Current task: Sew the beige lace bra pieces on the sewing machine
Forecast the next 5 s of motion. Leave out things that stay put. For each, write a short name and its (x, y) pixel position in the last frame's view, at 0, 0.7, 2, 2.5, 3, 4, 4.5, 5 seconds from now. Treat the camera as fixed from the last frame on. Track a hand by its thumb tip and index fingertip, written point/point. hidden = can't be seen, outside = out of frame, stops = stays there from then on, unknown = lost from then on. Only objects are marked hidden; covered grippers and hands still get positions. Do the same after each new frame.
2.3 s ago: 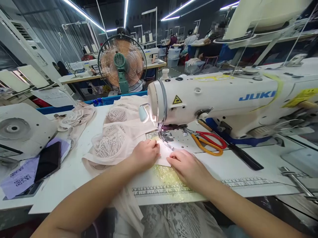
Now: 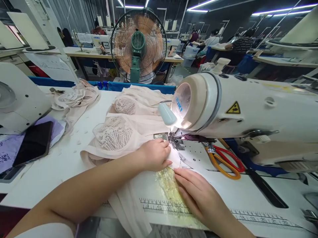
beige lace bra piece: (123, 144) (123, 142) (123, 142) (127, 137) (129, 152) (131, 157) (133, 157) (122, 156)
left hand: (170, 163)/(169, 149) (167, 159)/(169, 146) (155, 153)/(166, 154) (154, 144)/(160, 146) (120, 148)/(132, 140) (159, 134)/(159, 131) (157, 134)/(156, 133) (165, 165)/(164, 159)
right hand: (181, 188)/(172, 177) (180, 185)/(170, 175) (180, 186)/(171, 177) (176, 193)/(166, 183) (152, 217)/(146, 221) (173, 158)/(166, 154) (162, 163)/(157, 158) (175, 181)/(165, 175)

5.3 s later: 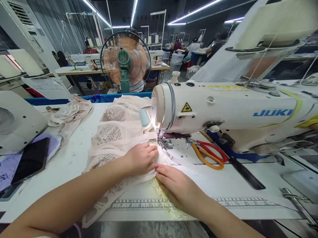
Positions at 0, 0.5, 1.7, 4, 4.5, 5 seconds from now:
beige lace bra piece: (115, 159) (117, 154) (118, 150) (125, 113) stops
left hand: (157, 164)/(155, 156) (158, 158)/(157, 148) (158, 159)/(159, 150) outside outside/(156, 230) outside
right hand: (164, 183)/(154, 178) (165, 178)/(157, 169) (168, 176)/(161, 168) unknown

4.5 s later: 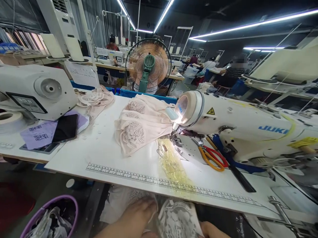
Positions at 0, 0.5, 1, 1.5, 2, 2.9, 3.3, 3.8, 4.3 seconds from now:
beige lace bra piece: (176, 219) (181, 205) (136, 140) (137, 140) (137, 137) (138, 134) (141, 133) (138, 132) (136, 131)
left hand: outside/(159, 207) (154, 199)/(153, 199) (125, 129)/(125, 126) (170, 155)/(169, 148) (171, 150)/(168, 142) (169, 146)/(166, 146) (162, 149)/(170, 149) (163, 146)/(169, 145) (161, 144)/(167, 145)

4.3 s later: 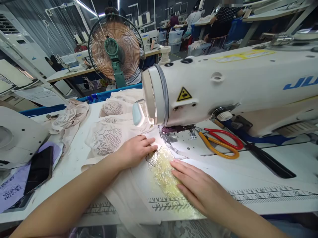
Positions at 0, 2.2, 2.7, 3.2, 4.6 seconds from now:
beige lace bra piece: (113, 147) (123, 165) (119, 161) (119, 155) (118, 153)
right hand: (180, 182)/(170, 173) (153, 170)/(148, 157) (168, 179)/(160, 166) (171, 178)/(163, 162) (168, 174)/(164, 159)

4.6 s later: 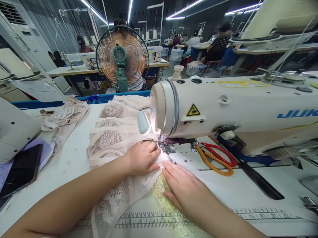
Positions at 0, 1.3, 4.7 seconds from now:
beige lace bra piece: (115, 159) (114, 157) (120, 116)
left hand: (160, 168)/(159, 152) (159, 165)/(159, 149) (88, 170)/(90, 163)
right hand: (166, 185)/(162, 169) (162, 184)/(160, 168) (159, 166)/(152, 162)

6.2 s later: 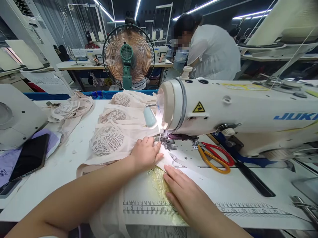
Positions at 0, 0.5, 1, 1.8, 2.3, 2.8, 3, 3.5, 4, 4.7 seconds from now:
left hand: (162, 154)/(160, 144) (161, 154)/(160, 145) (161, 154)/(160, 143) (144, 164)/(153, 160) (154, 170)/(159, 163) (165, 165)/(170, 160) (166, 166)/(165, 164) (163, 161)/(161, 158) (151, 155)/(159, 154) (149, 148)/(154, 147)
right hand: (170, 190)/(162, 177) (168, 190)/(161, 177) (167, 188)/(160, 175) (166, 183)/(159, 171) (172, 182)/(165, 173) (175, 178)/(166, 168) (174, 178)/(165, 168) (174, 179)/(166, 170) stops

